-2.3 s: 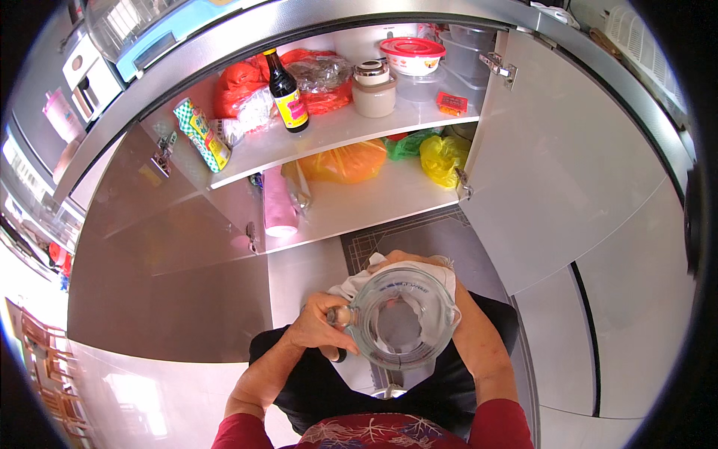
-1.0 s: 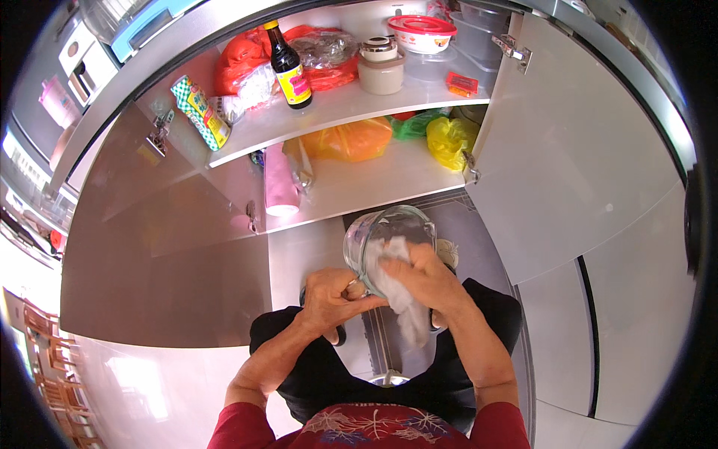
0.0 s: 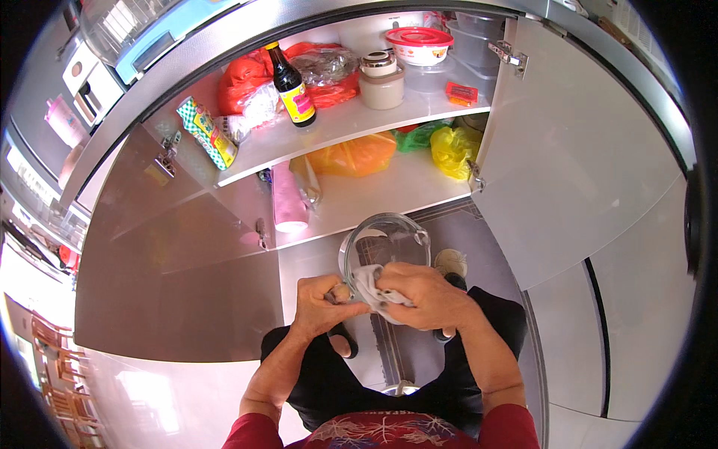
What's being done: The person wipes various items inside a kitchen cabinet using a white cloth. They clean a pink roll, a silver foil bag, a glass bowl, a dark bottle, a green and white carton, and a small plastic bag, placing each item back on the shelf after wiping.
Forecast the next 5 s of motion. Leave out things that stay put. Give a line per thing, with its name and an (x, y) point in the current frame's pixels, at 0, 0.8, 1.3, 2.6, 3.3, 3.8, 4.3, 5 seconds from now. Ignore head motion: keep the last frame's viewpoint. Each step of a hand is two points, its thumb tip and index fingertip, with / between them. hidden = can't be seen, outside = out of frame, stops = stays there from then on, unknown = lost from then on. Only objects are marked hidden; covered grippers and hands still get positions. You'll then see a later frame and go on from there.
clear glass bowl with handle: (385, 254) (394, 260) (378, 251) (390, 276) (393, 292) (415, 304) (382, 308) (388, 295)
white cloth: (379, 292) (449, 286) (370, 302) (406, 271) (434, 283) (436, 341) (407, 338) (403, 335)
left hand: (370, 305)/(336, 304) (385, 310)/(350, 305) (363, 291)/(342, 291) (384, 311)/(360, 306) (399, 337)/(364, 339) (407, 354)/(373, 354) (387, 351)/(353, 358) (380, 341)/(356, 341)
right hand: (390, 306)/(376, 286) (392, 290)/(383, 278) (370, 295)/(371, 276) (407, 264)/(408, 241) (439, 257)/(460, 229) (407, 320)/(398, 303) (398, 307)/(394, 294) (395, 303)/(385, 283)

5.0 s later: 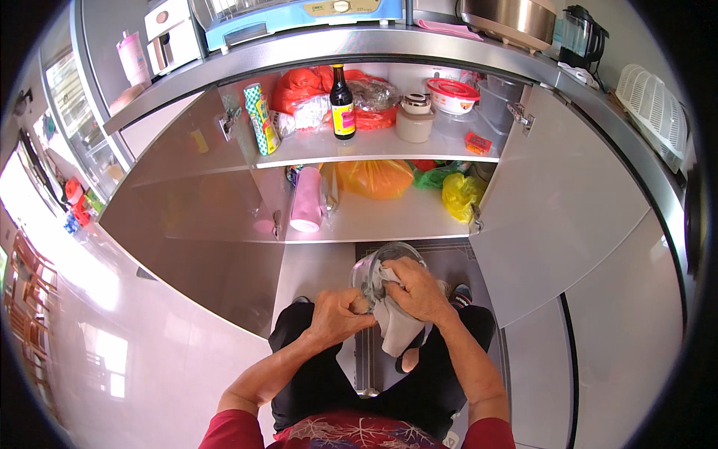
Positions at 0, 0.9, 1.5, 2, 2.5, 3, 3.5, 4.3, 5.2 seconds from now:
clear glass bowl with handle: (387, 275) (384, 286) (378, 275) (390, 272) (393, 251) (384, 217) (364, 222) (354, 223) (330, 207)
white cloth: (393, 314) (384, 325) (381, 309) (380, 286) (378, 253) (386, 222) (367, 229) (355, 226) (327, 216)
left hand: (371, 316)/(351, 311) (367, 317)/(350, 311) (366, 308)/(343, 305) (380, 308)/(354, 303) (383, 282)/(363, 279) (375, 244)/(357, 249) (354, 250)/(343, 248) (349, 253)/(329, 251) (339, 242)/(315, 248)
right hand: (391, 285)/(387, 265) (373, 302)/(365, 279) (375, 284)/(371, 274) (381, 275)/(381, 264) (387, 272)/(379, 254) (452, 291)/(453, 274) (459, 319)/(463, 306) (384, 278)/(383, 271) (323, 228)/(316, 212)

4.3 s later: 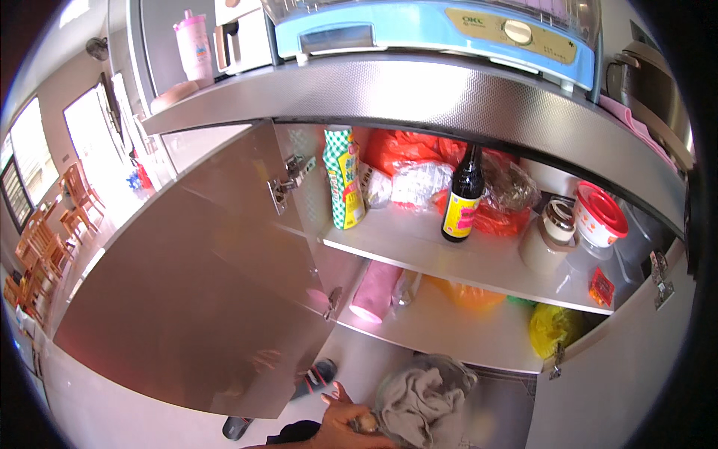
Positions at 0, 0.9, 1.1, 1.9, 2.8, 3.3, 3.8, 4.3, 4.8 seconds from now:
clear glass bowl with handle: (425, 401) (402, 365) (405, 375) (412, 434) (395, 389) (408, 423) (422, 421) (411, 400) (422, 337)
white cloth: (424, 406) (394, 360) (396, 380) (487, 361) (388, 429) (430, 422) outside (499, 437) (470, 426)
left hand: (400, 443)/(375, 425) (395, 406)/(361, 403) (396, 413)/(362, 408) outside/(353, 437) (380, 394)/(366, 402) (392, 408)/(381, 424) (392, 402)/(386, 419) (396, 391)/(382, 398) (418, 334)/(411, 341)
right hand: (431, 408)/(433, 397) (382, 376)/(382, 348) (395, 378)/(397, 347) (490, 347)/(481, 335) (400, 403)/(382, 402) (435, 421)/(447, 407) outside/(393, 448) (509, 432)/(522, 415) (476, 445)/(486, 428)

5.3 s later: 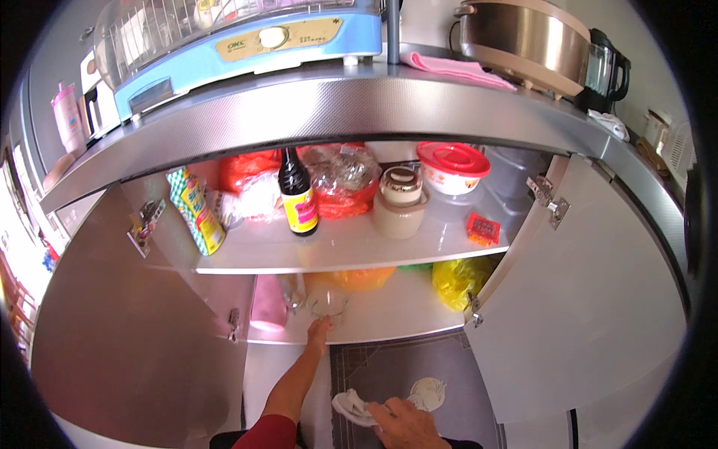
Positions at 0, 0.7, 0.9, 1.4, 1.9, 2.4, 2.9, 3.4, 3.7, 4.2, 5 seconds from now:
white cloth: (355, 409) (335, 410) (330, 408) (329, 403) (344, 391) (410, 372) (337, 392) (342, 405) (335, 427) (347, 411) (391, 416)
dark bottle with yellow cap: (297, 194) (297, 194) (297, 194) (292, 194) (284, 218) (321, 345) (365, 417) (316, 366) (342, 369) (340, 388) (364, 405)
left hand: (328, 315)/(330, 321) (324, 319)/(311, 320) (328, 316)/(306, 303) (318, 198)/(284, 188) (306, 229)/(281, 218) (345, 365)/(319, 332) (369, 444)/(367, 402) (343, 407)/(327, 362) (353, 424)/(339, 377) (357, 435)/(353, 387) (360, 431)/(346, 391)
right hand: (382, 424)/(374, 406) (366, 426)/(356, 412) (361, 423)/(352, 408) (355, 416)/(349, 402) (367, 406)/(363, 389) (415, 379)/(433, 344) (372, 373)/(349, 363) (341, 420)/(369, 380) (329, 401)/(368, 365) (343, 401)/(362, 359) (416, 383)/(420, 369)

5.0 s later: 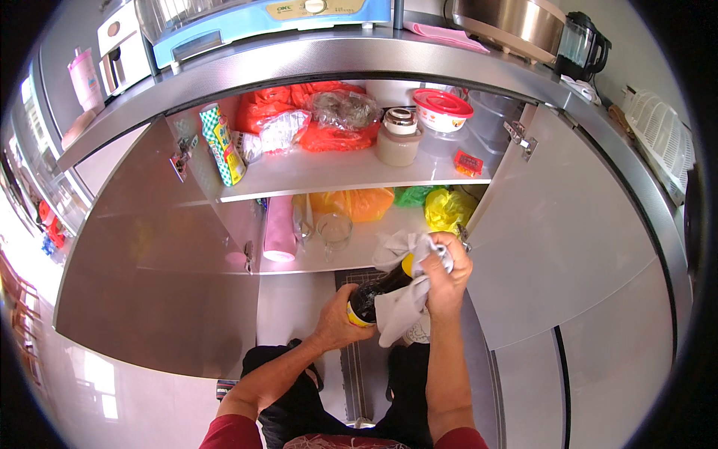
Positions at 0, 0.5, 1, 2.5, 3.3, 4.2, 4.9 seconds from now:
white cloth: (406, 286) (364, 302) (366, 286) (336, 315) (341, 321) (385, 281) (370, 268)
dark bottle with yellow cap: (379, 295) (353, 257) (357, 258) (322, 239) (300, 247) (341, 255) (383, 301)
left hand: (376, 327)/(362, 289) (370, 301)/(364, 269) (371, 298)/(354, 266) (338, 279)/(328, 249) (316, 282)/(312, 253) (351, 300)/(333, 265) (375, 345)/(375, 304)
right hand: (424, 254)/(425, 242) (370, 298)/(374, 266) (378, 252)/(383, 225) (346, 309)/(361, 278) (357, 272)/(343, 266) (364, 295)/(374, 273) (412, 250)/(395, 245)

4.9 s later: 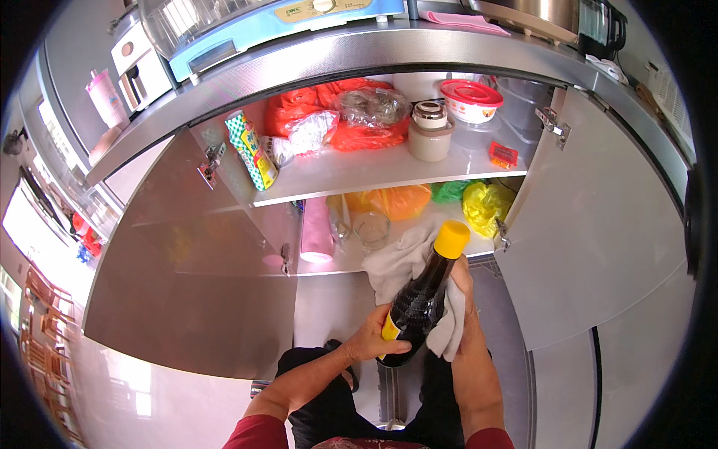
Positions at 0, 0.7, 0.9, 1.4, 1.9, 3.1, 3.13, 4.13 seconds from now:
white cloth: (404, 269) (407, 299) (402, 268) (452, 264) (469, 279) (374, 330) (375, 332) (421, 341)
dark bottle with yellow cap: (418, 303) (371, 235) (383, 237) (420, 300) (424, 280) (355, 259) (357, 260) (373, 282)
left hand: (408, 349)/(411, 305) (382, 273)/(377, 256) (395, 288)/(391, 265) (395, 324)/(425, 311) (430, 331)/(415, 277) (384, 291)/(366, 259) (385, 291)/(367, 257) (374, 272)/(367, 269)
right hand: (447, 249)/(430, 245) (383, 314)/(390, 291) (390, 298)/(402, 265) (451, 254)/(448, 231) (432, 266)/(446, 247) (408, 289)/(389, 280) (410, 290)/(393, 280) (424, 322)/(418, 322)

